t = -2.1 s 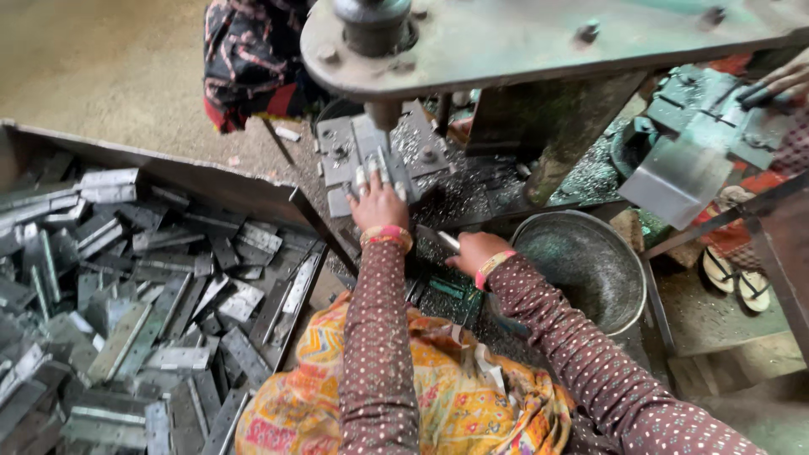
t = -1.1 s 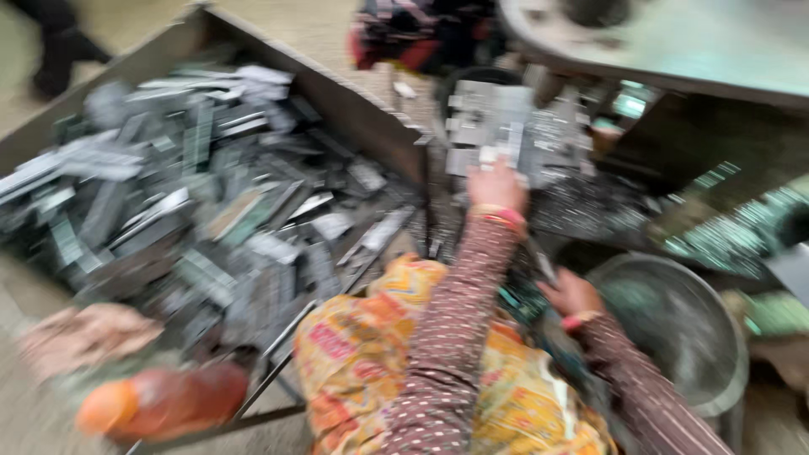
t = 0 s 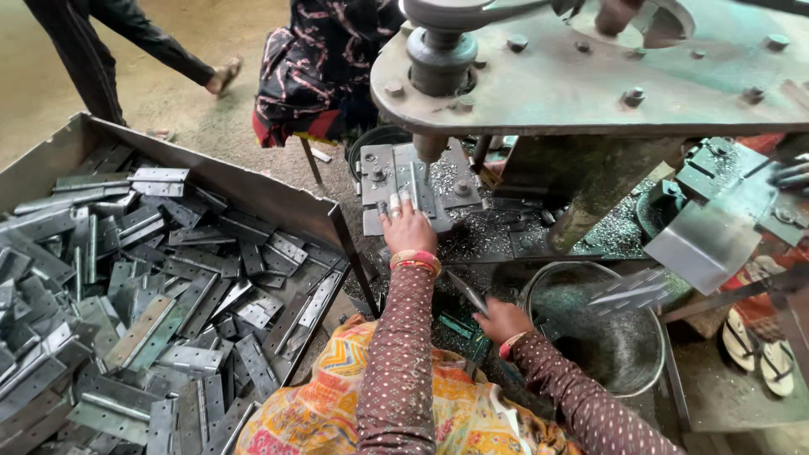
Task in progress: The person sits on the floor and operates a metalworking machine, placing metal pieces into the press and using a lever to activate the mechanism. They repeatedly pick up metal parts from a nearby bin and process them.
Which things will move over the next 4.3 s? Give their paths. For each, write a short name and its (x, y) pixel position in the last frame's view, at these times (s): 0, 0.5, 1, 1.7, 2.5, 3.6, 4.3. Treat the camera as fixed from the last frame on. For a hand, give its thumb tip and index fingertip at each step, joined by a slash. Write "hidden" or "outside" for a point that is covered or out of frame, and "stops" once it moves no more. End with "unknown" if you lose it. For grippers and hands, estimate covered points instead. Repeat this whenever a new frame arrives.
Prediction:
metal lever handle: (470, 294) (468, 296) (472, 293) (477, 289) (472, 276) (465, 285) (470, 284)
steel hinge: (413, 188) (411, 177) (417, 175) (418, 167) (413, 163) stops
left hand: (425, 217)/(419, 216) (423, 210)/(419, 212) (430, 214)/(425, 213) (424, 200)/(419, 201) (420, 200)/(418, 204) (171, 391)/(164, 390) (178, 449)/(171, 444)
right hand: (474, 314)/(490, 312) (475, 313)/(492, 310) (479, 312)/(497, 309) (480, 314)/(499, 310) (482, 302)/(500, 293) (472, 308)/(493, 298) (477, 306)/(493, 300)

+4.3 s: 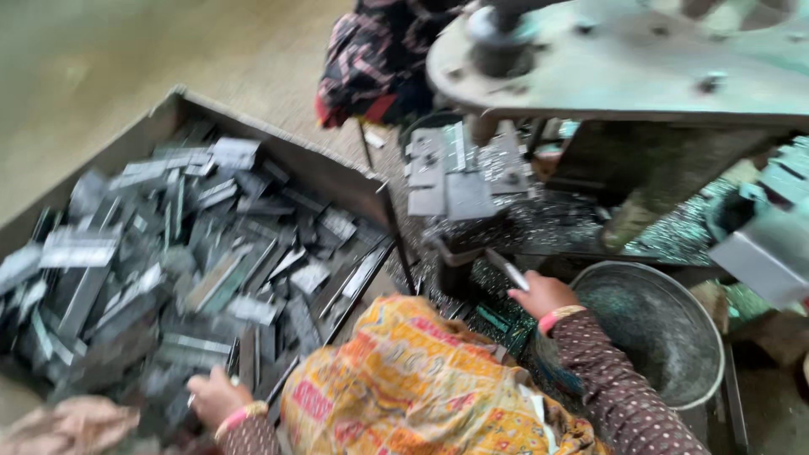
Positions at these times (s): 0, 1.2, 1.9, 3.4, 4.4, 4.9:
steel hinge: (235, 364) (470, 194) (469, 191) (460, 173) (464, 181) (462, 181)
left hand: (228, 379)/(223, 373) (474, 222)/(463, 212) (480, 217)/(467, 211) (464, 205)/(457, 209) (469, 205)/(462, 202) (470, 206)/(464, 199)

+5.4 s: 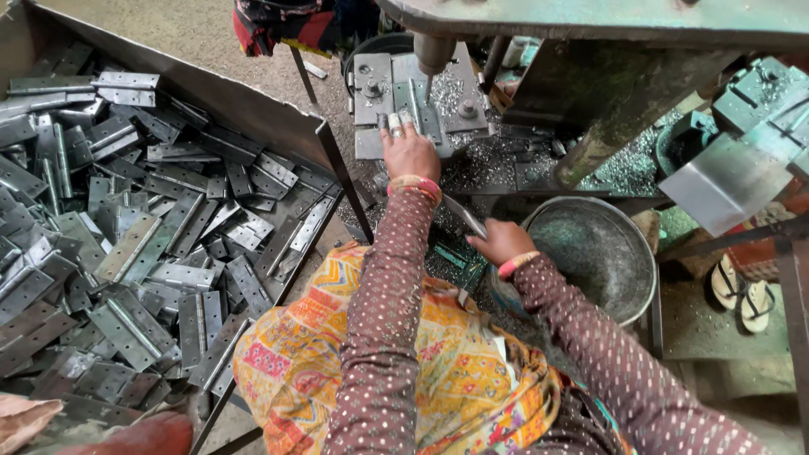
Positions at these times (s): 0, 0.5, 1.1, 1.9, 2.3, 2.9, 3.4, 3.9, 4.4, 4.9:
metal lever handle: (468, 219) (463, 221) (462, 218) (460, 222) (462, 225) (464, 229) (463, 223) (458, 203) stops
steel hinge: (413, 109) (412, 104) (411, 101) (411, 88) (412, 91) (406, 78) (407, 68) (417, 130) (429, 121) (399, 123)
left hand: (423, 145)/(415, 145) (420, 137)/(412, 139) (420, 138)/(413, 137) (421, 137)/(416, 146) (424, 137)/(418, 148) (413, 115)/(410, 123) (413, 108)/(411, 117) (428, 171)/(418, 159) (437, 141)/(423, 139) (399, 137)/(376, 113)
right hand: (468, 239)/(488, 235) (469, 241)/(485, 237) (464, 242)/(480, 236) (465, 248)/(482, 243) (468, 248)/(485, 244) (471, 252)/(486, 250) (467, 246)/(485, 243) (461, 225)/(479, 220) stops

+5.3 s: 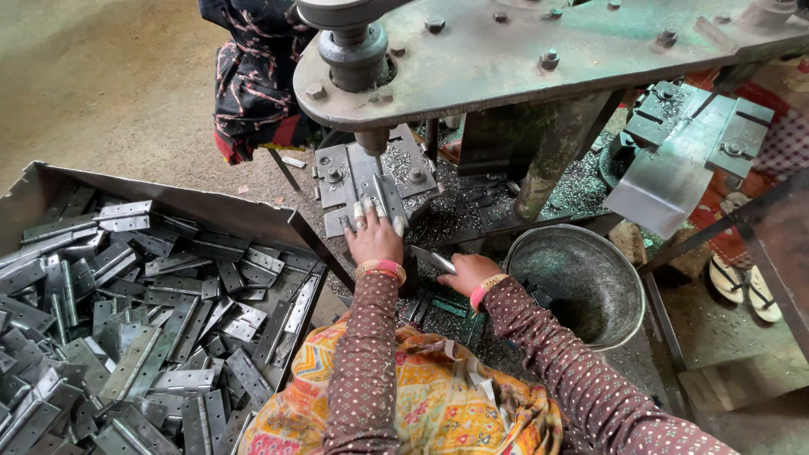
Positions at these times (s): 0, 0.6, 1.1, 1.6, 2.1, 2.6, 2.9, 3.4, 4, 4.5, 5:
steel hinge: (380, 198) (382, 193) (386, 192) (388, 189) (382, 178) (377, 178) (380, 177) (387, 177) (386, 174) (380, 162) (382, 158)
left hand: (396, 220)/(380, 217) (391, 219)/(379, 212) (388, 219)/(382, 214) (387, 216)/(382, 214) (385, 210)/(379, 210) (384, 204)/(375, 202) (386, 209)/(377, 209) (390, 212)/(383, 208) (392, 213)/(386, 214) (393, 204)/(386, 205) (391, 201)/(386, 201)
right hand: (441, 280)/(458, 271) (441, 282)/(459, 274) (444, 284)/(462, 273) (453, 292)/(469, 285) (450, 290)/(465, 284) (450, 293)/(465, 286) (448, 282)/(463, 271) (456, 286)/(473, 276) (454, 284)/(473, 273) (452, 285)/(471, 271) (452, 292)/(468, 283)

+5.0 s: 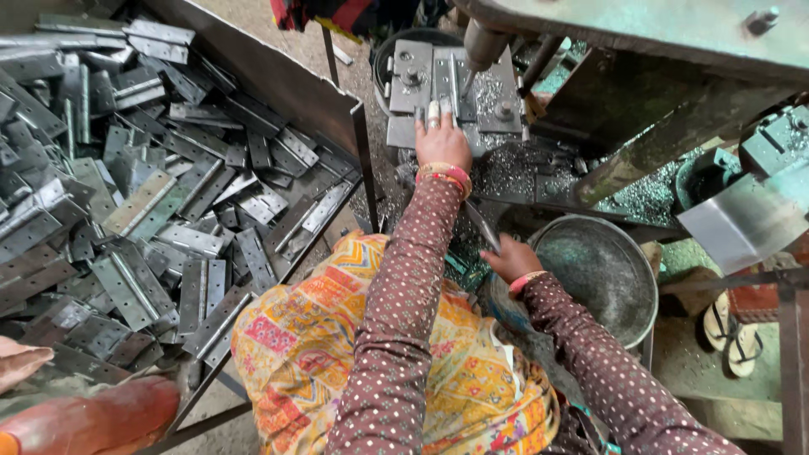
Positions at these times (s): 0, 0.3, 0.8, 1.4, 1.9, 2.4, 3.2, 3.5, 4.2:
metal lever handle: (483, 226) (491, 219) (485, 220) (471, 233) (480, 230) (479, 233) (485, 227) (483, 247) (484, 234)
steel hinge: hidden hidden hidden hidden (187, 286) (297, 155) (457, 141) (459, 135) (454, 105)
left hand: (461, 138)/(454, 136) (458, 134)/(451, 138) (450, 127)/(448, 128) (313, 161)/(299, 155) (175, 292)/(163, 280) (297, 175)/(276, 130) (459, 170)/(450, 156) (456, 162)/(450, 153) (455, 158)/(449, 147)
right hand: (481, 255)/(499, 251) (491, 245)/(513, 242) (487, 249)/(510, 243) (473, 259)/(493, 258) (480, 255)/(499, 251) (478, 256)/(497, 253) (486, 253)/(509, 248) (484, 270)/(501, 271) (482, 261)/(498, 258)

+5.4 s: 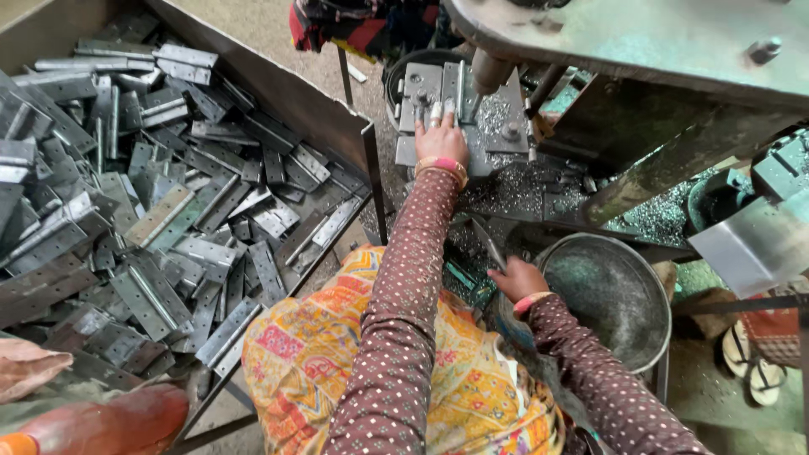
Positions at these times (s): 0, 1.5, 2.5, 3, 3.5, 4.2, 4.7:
steel hinge: (460, 94) (457, 152) (444, 139) hidden hidden (444, 124) (437, 116)
left hand: (461, 143)/(457, 149) (460, 170)/(430, 157) (450, 184)/(449, 181) unknown
right hand: (487, 273)/(506, 275) (493, 257)/(515, 253) (490, 259)/(505, 257) (504, 266)/(506, 271) (508, 274)/(509, 273) (495, 269)/(499, 275) (499, 264)/(502, 270)

